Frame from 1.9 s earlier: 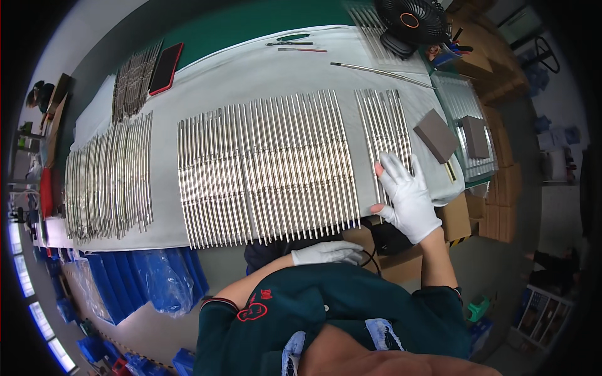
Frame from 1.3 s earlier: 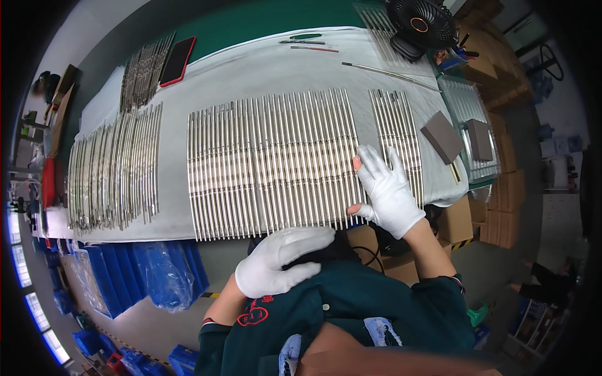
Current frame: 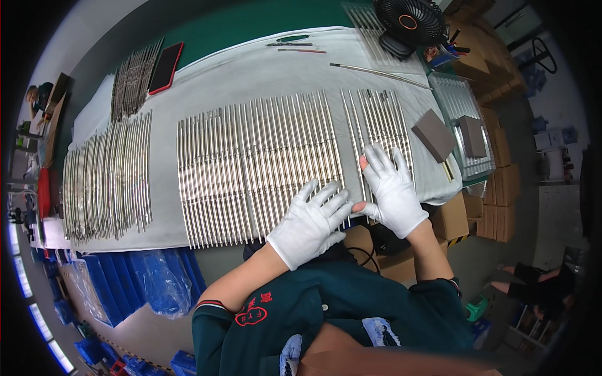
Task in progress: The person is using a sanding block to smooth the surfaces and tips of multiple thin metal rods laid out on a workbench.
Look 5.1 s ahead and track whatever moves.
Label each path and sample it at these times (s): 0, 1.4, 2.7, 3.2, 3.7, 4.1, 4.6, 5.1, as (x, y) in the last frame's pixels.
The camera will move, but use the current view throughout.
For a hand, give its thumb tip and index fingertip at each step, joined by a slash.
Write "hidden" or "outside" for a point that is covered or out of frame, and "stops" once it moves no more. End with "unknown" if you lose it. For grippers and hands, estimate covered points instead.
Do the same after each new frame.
left hand: (341, 236)/(348, 202) (341, 236)/(349, 203) (341, 235)/(350, 202) (341, 237)/(350, 201) (327, 235)/(323, 194) stops
right hand: (351, 209)/(365, 156) (348, 208)/(358, 160) (365, 196)/(363, 163) (362, 197)/(363, 161) (331, 222)/(329, 170) (339, 220)/(341, 168) (339, 222)/(337, 171) (346, 218)/(345, 171)

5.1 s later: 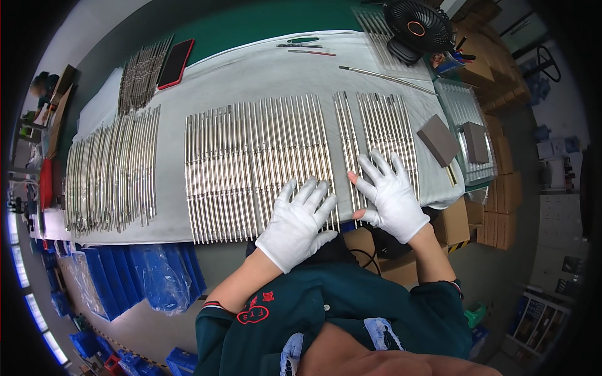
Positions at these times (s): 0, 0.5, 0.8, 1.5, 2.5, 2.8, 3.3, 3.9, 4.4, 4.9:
gray sanding block: (438, 140) (438, 140) (438, 140) (438, 140) (438, 140) (438, 140) (435, 135) (392, 148) (363, 160) (364, 163)
thin metal rod: (351, 155) (348, 156) (348, 155) (349, 155) (352, 159) (357, 187) (356, 207) stops
left hand: (332, 234)/(332, 195) (332, 246)/(343, 210) (338, 237)/(343, 200) (351, 229)/(355, 193) (341, 267)/(356, 260) (364, 243)/(372, 238) (354, 222)/(372, 233) (351, 223)/(358, 241) (353, 225)/(358, 242) (355, 223)/(360, 236)
right hand: (350, 219)/(351, 172) (346, 216)/(348, 166) (348, 210)/(351, 162) (349, 213)/(355, 159) (355, 182)/(356, 179) (360, 214)/(361, 209) (430, 152)/(445, 125) (401, 173)/(392, 143) (377, 178)/(358, 163) (377, 180)/(359, 169)

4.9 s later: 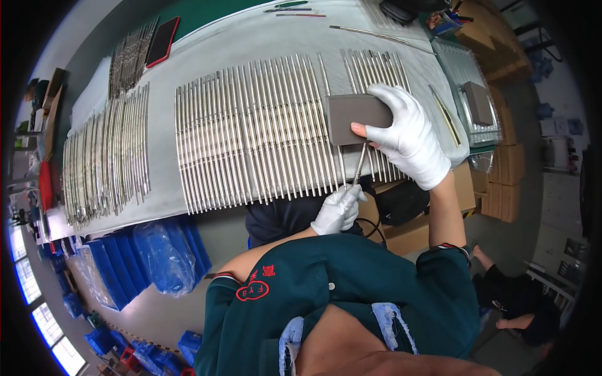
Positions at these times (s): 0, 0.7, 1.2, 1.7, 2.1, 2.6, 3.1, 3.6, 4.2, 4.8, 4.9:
gray sanding block: (359, 118) (429, 93) (425, 99) (425, 99) (425, 99) (425, 99) (425, 99) (423, 98) (364, 115) (391, 113) (357, 120)
thin metal rod: (358, 170) (359, 170) (359, 168) (362, 145) (355, 121) (355, 121) (355, 121) (355, 121) hidden hidden hidden
thin metal rod: (342, 160) (342, 160) (342, 160) (342, 160) (333, 121) (342, 149) (345, 169) (346, 169) (348, 169) (354, 169) (354, 170)
left hand: (355, 185)/(361, 199) (357, 184)/(362, 197) (360, 181)/(370, 198) (346, 189)/(366, 183) (336, 199)/(351, 202) (335, 188)/(354, 187) (343, 186)/(354, 199) (341, 187)/(354, 199) (348, 189)/(357, 194) (352, 190)/(362, 196) (353, 189)/(363, 197)
right hand: (376, 137)/(355, 125) (433, 125)/(426, 98) (369, 242)/(363, 233) (367, 192)/(354, 193) (341, 189)/(335, 192) (351, 214)/(354, 219) (386, 240)/(375, 229) (426, 117)/(428, 84) (385, 134)/(358, 114) (404, 135)/(387, 112) (372, 144)/(353, 123)

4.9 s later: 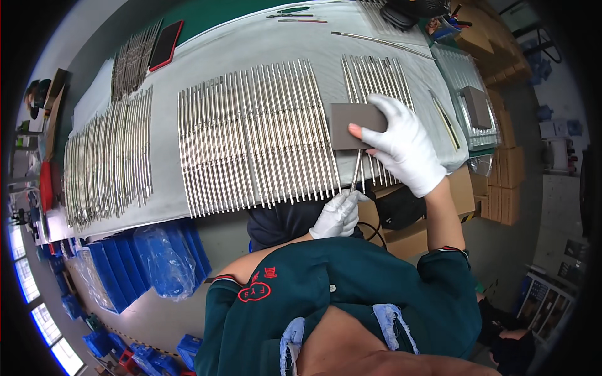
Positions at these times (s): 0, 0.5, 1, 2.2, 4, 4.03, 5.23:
gray sanding block: (358, 125) (388, 115) (405, 112) (413, 101) (420, 102) (420, 102) (332, 54)
thin metal rod: (356, 174) (357, 173) (356, 173) (375, 182) (355, 129) stops
left hand: (354, 193)/(365, 201) (353, 194)/(364, 203) (354, 193)/(363, 200) (357, 205)/(364, 216) (347, 149)/(336, 115) (347, 145)/(334, 110) (349, 148)/(332, 101)
right hand: (373, 149)/(354, 128) (397, 141)/(383, 116) (413, 136)/(403, 110) (420, 125)/(412, 100) (415, 121)/(428, 80) (418, 122)/(428, 81) (357, 72)/(330, 56)

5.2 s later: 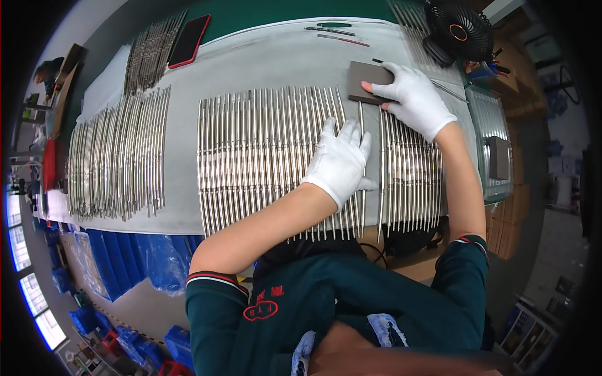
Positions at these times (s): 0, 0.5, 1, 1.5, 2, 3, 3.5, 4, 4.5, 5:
gray sanding block: (371, 84) (372, 85) (443, 87) (440, 88) (448, 89) stops
thin metal rod: (363, 164) (364, 166) (368, 159) (376, 161) (376, 161) hidden hidden hidden hidden hidden
bunch of thin metal rods: (412, 167) (412, 167) (412, 167) (412, 167) (412, 167) (391, 162) (389, 161) (396, 161) stops
left hand: (372, 184)/(363, 133) (372, 183)/(363, 133) (389, 193)/(371, 137) (353, 193)/(340, 137) (373, 199)/(367, 143) (360, 197)/(349, 142) (371, 199)/(365, 145) (355, 200)/(347, 146) (339, 200)/(330, 147) (325, 202)/(316, 148)
right hand: (391, 105)/(367, 85) (394, 104)/(372, 84) (431, 109)/(456, 84) (429, 110)/(450, 87) (435, 110)/(456, 90) stops

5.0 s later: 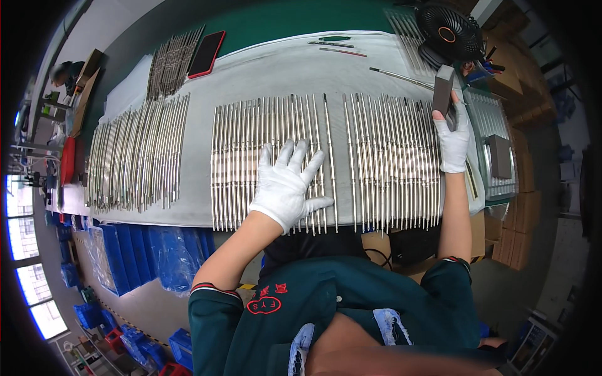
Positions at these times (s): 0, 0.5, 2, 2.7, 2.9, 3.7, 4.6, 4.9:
gray sanding block: (443, 92) (443, 92) (372, 90) (384, 85) (431, 71) (482, 91) (474, 89) (473, 88)
left hand: (327, 201)/(319, 150) (360, 196)/(351, 141) (382, 180)/(354, 124) (381, 177)/(353, 122) (381, 178)/(353, 121) (392, 212)/(397, 166) unknown

